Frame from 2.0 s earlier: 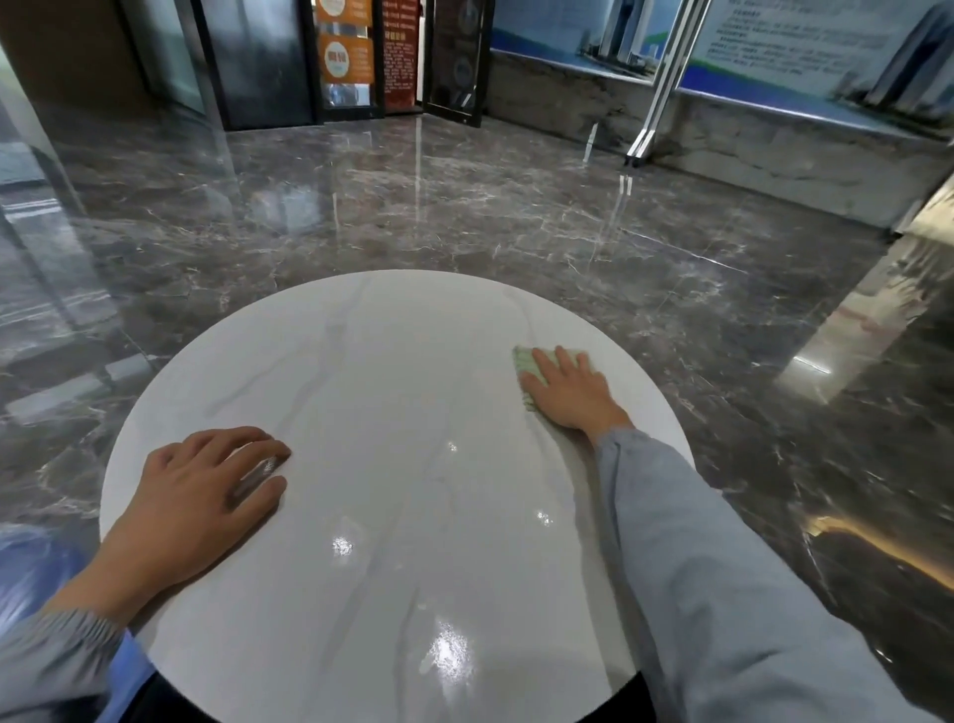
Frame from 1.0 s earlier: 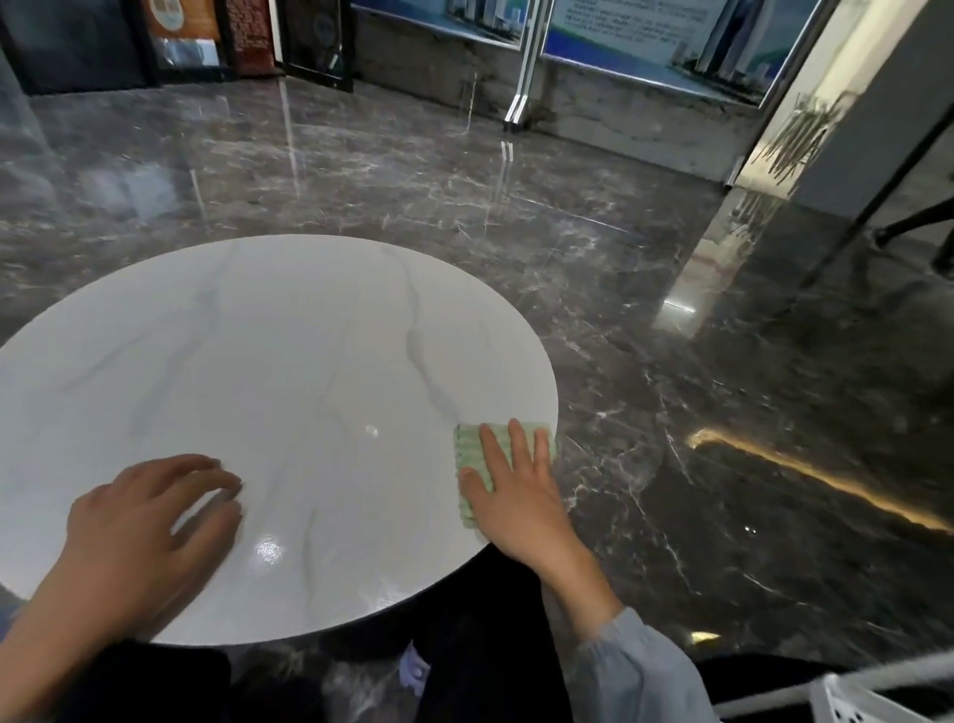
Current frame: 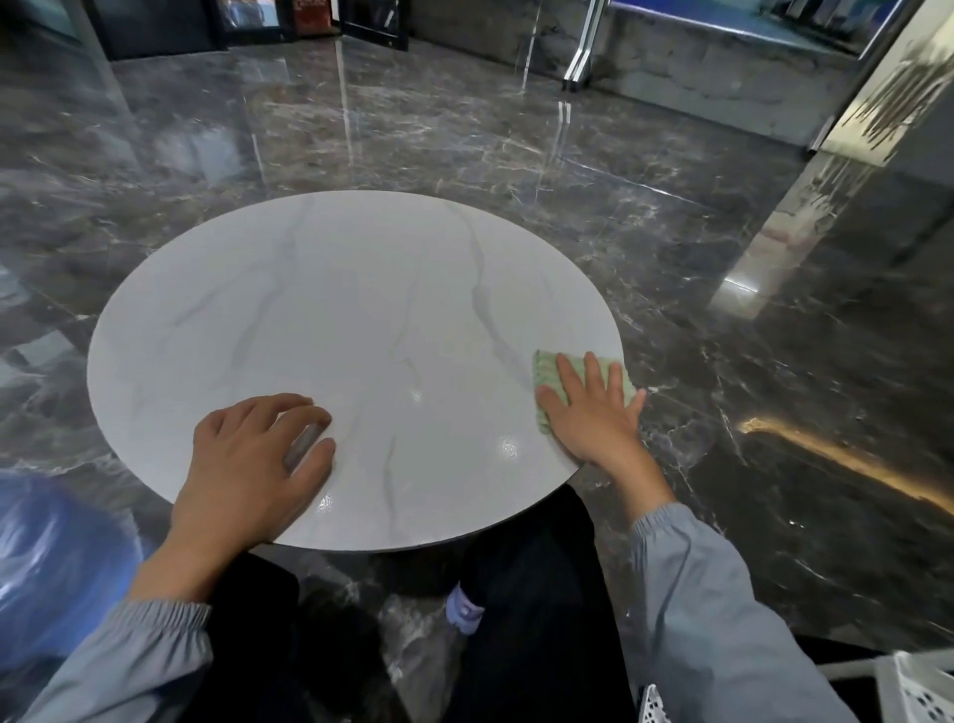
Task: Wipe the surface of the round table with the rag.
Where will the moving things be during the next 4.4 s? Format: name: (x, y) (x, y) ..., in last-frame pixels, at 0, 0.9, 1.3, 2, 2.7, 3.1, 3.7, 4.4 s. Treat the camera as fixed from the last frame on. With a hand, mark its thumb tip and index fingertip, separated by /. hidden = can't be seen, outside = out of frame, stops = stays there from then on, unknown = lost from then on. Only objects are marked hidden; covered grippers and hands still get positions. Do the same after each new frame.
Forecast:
green folded rag: (583, 389) (483, 464) (430, 480) (389, 475) (273, 474) (362, 500) (361, 493) (265, 434)
left hand: (322, 445)/(323, 427) (320, 442)/(321, 425) (321, 438)/(321, 424) (451, 503)/(432, 435) (331, 470)/(326, 416) (431, 512)/(415, 451) (427, 506)/(412, 446) (314, 433)/(310, 382)
right hand: (548, 387)/(566, 354) (439, 473)/(441, 414) (360, 486)/(366, 421) (452, 447)/(437, 413) (441, 451)/(435, 416) (444, 446)/(434, 419) (446, 448)/(434, 420) (428, 406)/(426, 412)

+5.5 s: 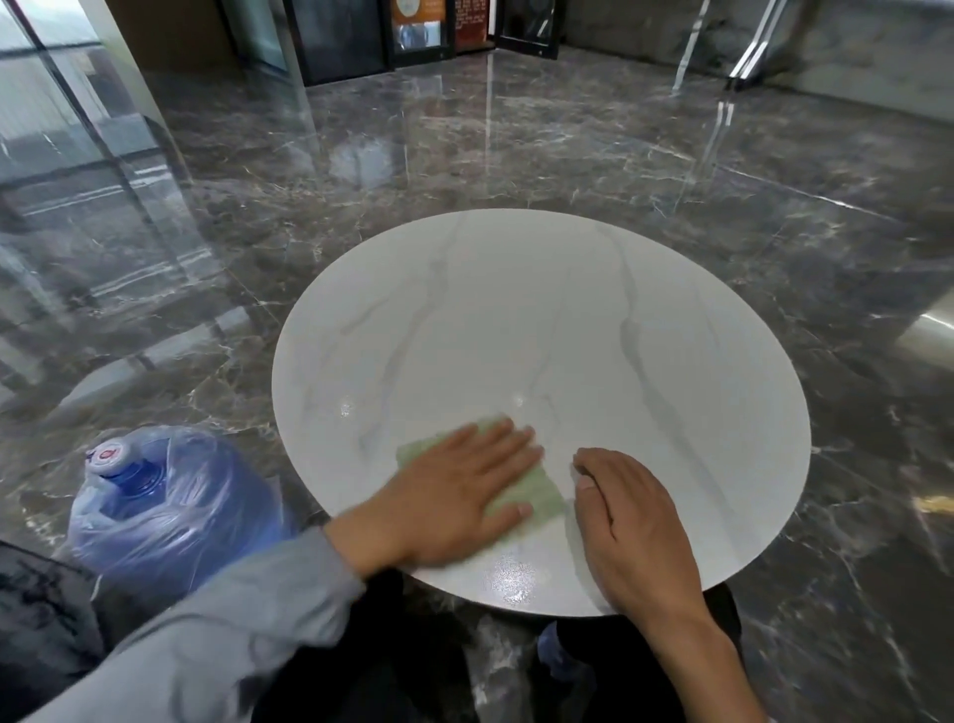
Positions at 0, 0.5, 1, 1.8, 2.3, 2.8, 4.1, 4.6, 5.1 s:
green folded rag: (480, 483) (449, 420) (400, 353) (422, 343) (533, 522) (353, 322) (388, 304) (350, 308) (471, 312)
left hand: (523, 502)/(535, 438) (491, 432)/(492, 379) (436, 354)/(429, 317) (462, 345)/(450, 309) (580, 574)/(597, 490) (384, 316)/(363, 287) (426, 299)/(414, 270) (384, 303)/(373, 275) (504, 323)/(505, 290)
right hand: (590, 481)/(573, 472) (586, 477)/(575, 462) (589, 470)/(574, 467) (618, 468)/(585, 450) (632, 468)/(600, 442) (607, 468)/(581, 453) (469, 439)/(474, 392) stops

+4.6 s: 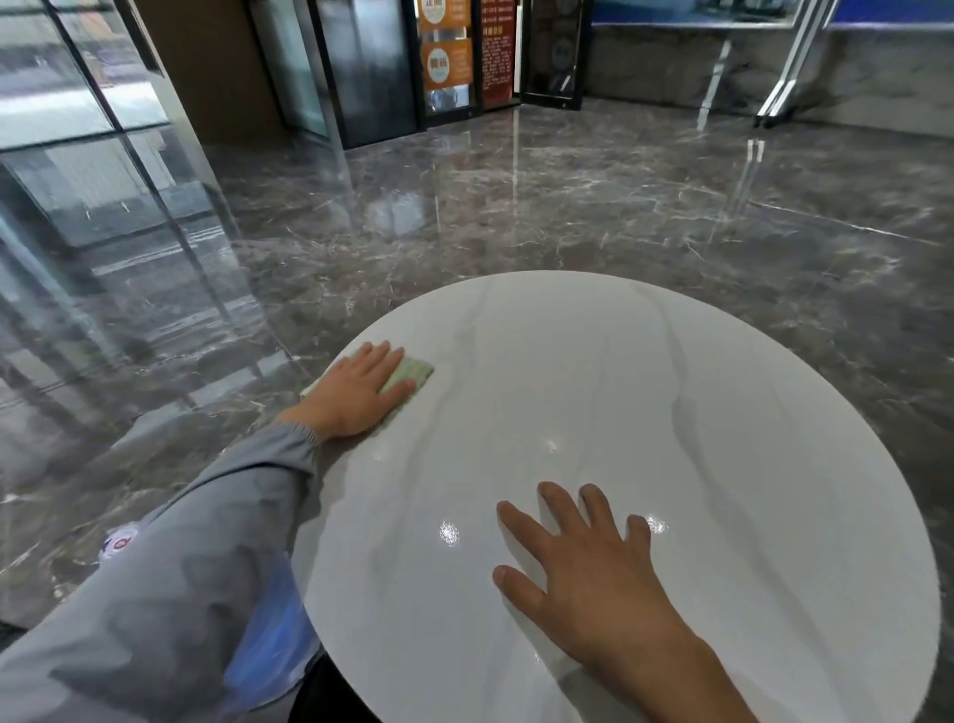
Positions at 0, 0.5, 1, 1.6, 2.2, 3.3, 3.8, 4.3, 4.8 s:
green folded rag: (373, 388) (501, 392) (415, 341) (425, 411) (581, 590) (661, 580) outside (753, 583) (858, 577)
left hand: (408, 383)/(398, 350) (539, 406)/(538, 365) (450, 339)/(438, 313) (462, 415)/(456, 373) (510, 564)/(496, 535) stops
right hand: (501, 564)/(507, 498) (500, 561)/(503, 491) (502, 565)/(507, 494) (560, 561)/(557, 511) (527, 603)/(528, 525) (615, 582)/(615, 508) outside/(626, 682) (686, 575)/(679, 510) (807, 577)/(799, 515)

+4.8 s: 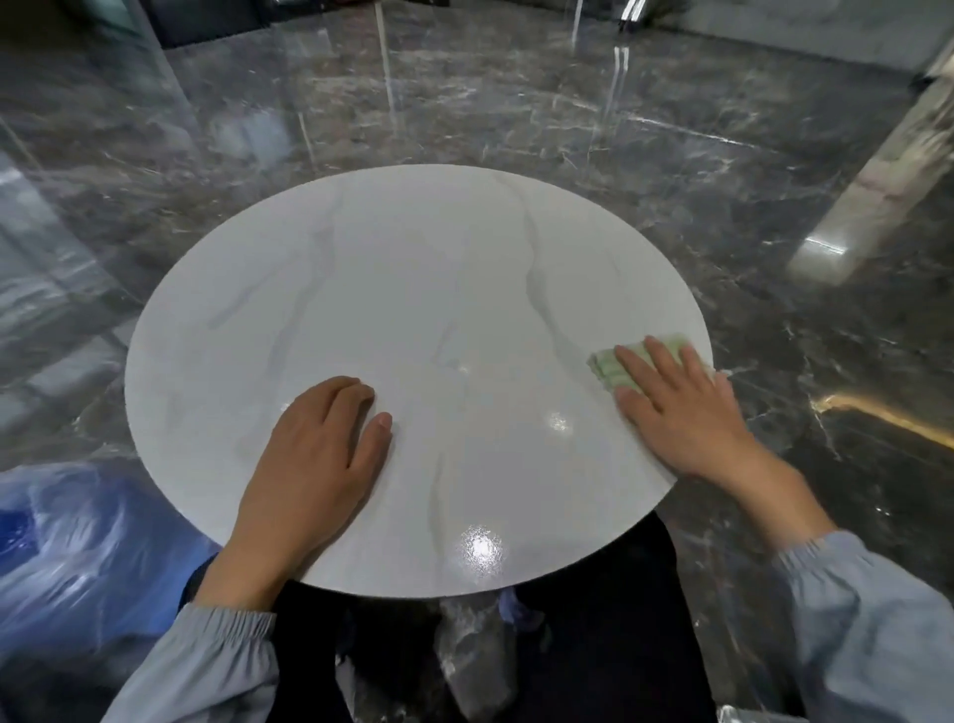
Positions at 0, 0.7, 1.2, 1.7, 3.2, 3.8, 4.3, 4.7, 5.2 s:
green folded rag: (659, 380) (574, 342) (388, 347) (561, 216) (258, 243) (454, 169) (317, 193) (154, 364) (173, 329)
left hand: (378, 420)/(367, 406) (354, 414)/(358, 395) (310, 393)/(304, 375) (271, 379)/(253, 366) (256, 373)/(234, 366) (259, 377)/(242, 379) (264, 380)/(244, 383) (236, 384)/(229, 397) (174, 378)/(164, 360)
right hand: (625, 388)/(621, 344) (538, 352)/(527, 313) (350, 384)/(326, 349) (538, 221)/(543, 206) (227, 266)/(210, 248) (430, 174)/(439, 165) (287, 205)/(280, 191) (124, 386)/(119, 395) (160, 361)/(123, 351)

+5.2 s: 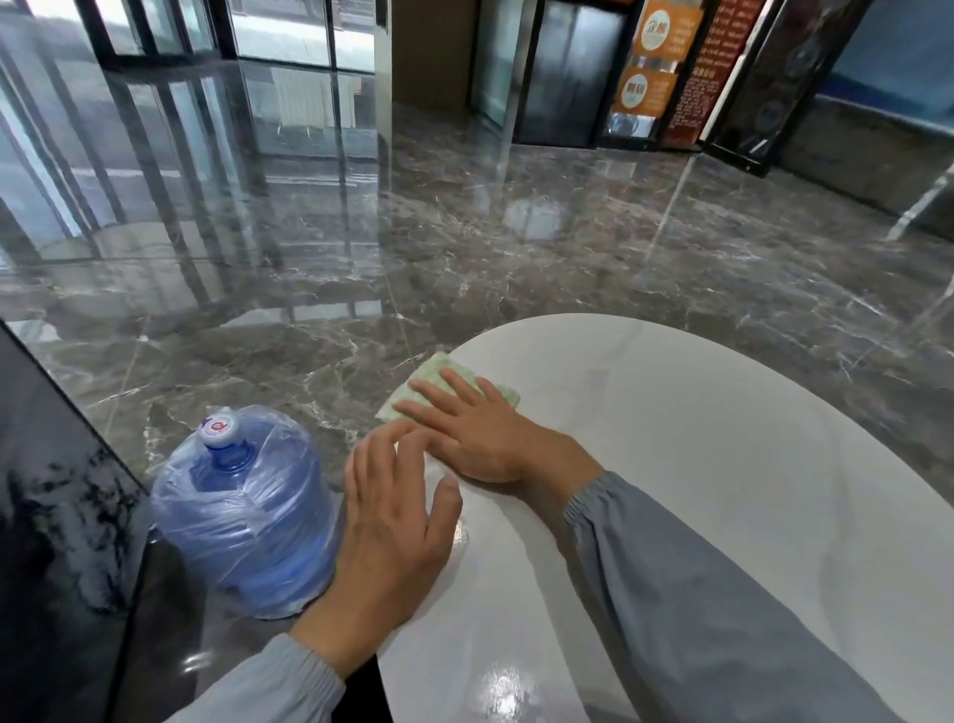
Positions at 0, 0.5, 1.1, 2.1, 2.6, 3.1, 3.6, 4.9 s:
green folded rag: (446, 405) (535, 634) outside outside outside outside outside (854, 503)
left hand: (440, 479)/(439, 453) (514, 568)/(526, 542) (566, 659)/(575, 618) (564, 672)/(568, 642) (567, 680)/(570, 644) (554, 633)/(553, 596) (503, 586)/(499, 546) (494, 591)/(502, 575)
right hand: (423, 430)/(401, 401) (485, 681)/(455, 607) outside/(616, 661) outside outside (879, 683)/(881, 624) outside/(556, 664) (815, 490)/(818, 465)

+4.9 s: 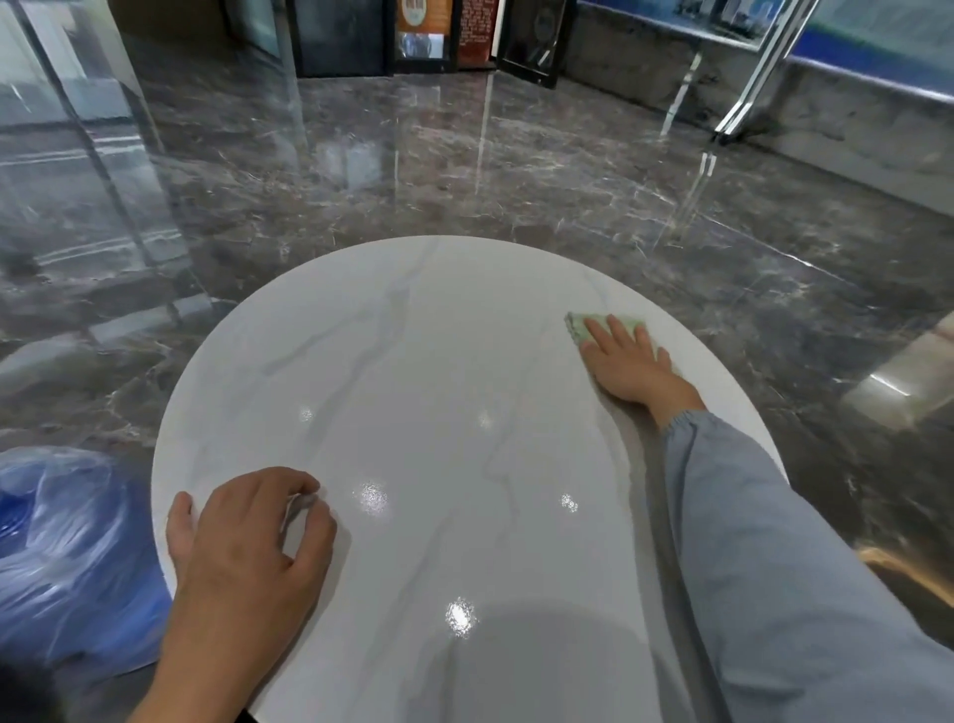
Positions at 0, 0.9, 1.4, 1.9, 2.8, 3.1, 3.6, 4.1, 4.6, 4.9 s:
green folded rag: (616, 343) (438, 537) (658, 437) (548, 320) (478, 376) (276, 483) (288, 488) (263, 497) (331, 576) (264, 459)
left hand: (313, 524)/(316, 506) (315, 489)/(312, 493) (311, 516)/(311, 507) (287, 501)/(290, 489) (135, 512)/(142, 472) (86, 524)/(116, 477) (77, 526)/(119, 479) (67, 533)/(97, 492) stops
right hand: (587, 342)/(590, 322) (417, 582)/(387, 526) (624, 438)/(622, 401) (519, 329)/(522, 305) (435, 385)/(435, 351) (228, 537)/(196, 489) (244, 525)/(209, 477) (214, 551)/(171, 506) (281, 630)/(241, 567) (202, 501)/(172, 459)

